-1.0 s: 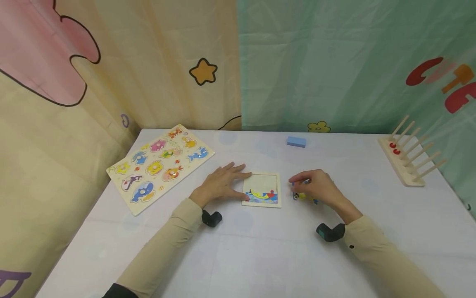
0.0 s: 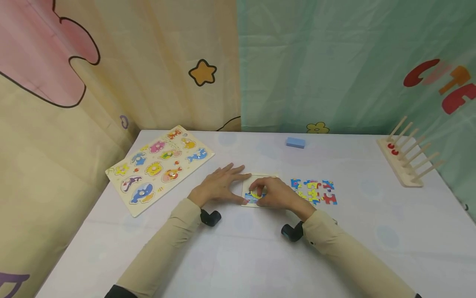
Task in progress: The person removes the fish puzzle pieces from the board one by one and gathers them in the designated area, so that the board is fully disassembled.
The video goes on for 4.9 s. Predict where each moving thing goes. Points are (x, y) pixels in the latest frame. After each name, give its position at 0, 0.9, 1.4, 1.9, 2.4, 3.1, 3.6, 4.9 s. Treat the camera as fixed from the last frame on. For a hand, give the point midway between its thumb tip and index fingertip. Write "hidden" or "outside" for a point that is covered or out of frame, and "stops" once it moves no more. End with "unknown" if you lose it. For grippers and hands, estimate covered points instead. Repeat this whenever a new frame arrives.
blue and yellow corner puzzle piece: (249, 197) (249, 197) (255, 194) (279, 201) (297, 207) (298, 211) (298, 211) hidden
right hand: (252, 198) (249, 196) (255, 191) (282, 197) (299, 203) (300, 208) (299, 209) (263, 202)

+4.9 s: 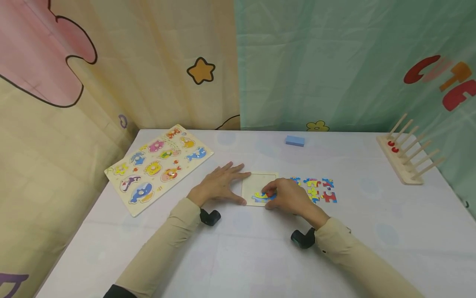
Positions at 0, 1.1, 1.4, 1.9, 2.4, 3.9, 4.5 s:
yellow and blue edge puzzle piece: (260, 197) (259, 197) (259, 198) (266, 197) (291, 203) (315, 210) (315, 212)
right hand: (263, 201) (263, 200) (263, 200) (271, 197) (293, 200) (318, 211) (313, 200)

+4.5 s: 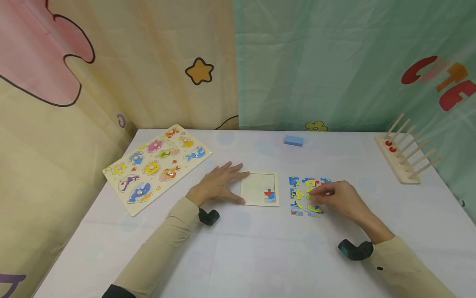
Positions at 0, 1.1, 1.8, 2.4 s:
red and blue corner puzzle piece: (269, 195) (270, 196) (272, 195) (319, 204)
right hand: (311, 200) (272, 192) (275, 192) (320, 200)

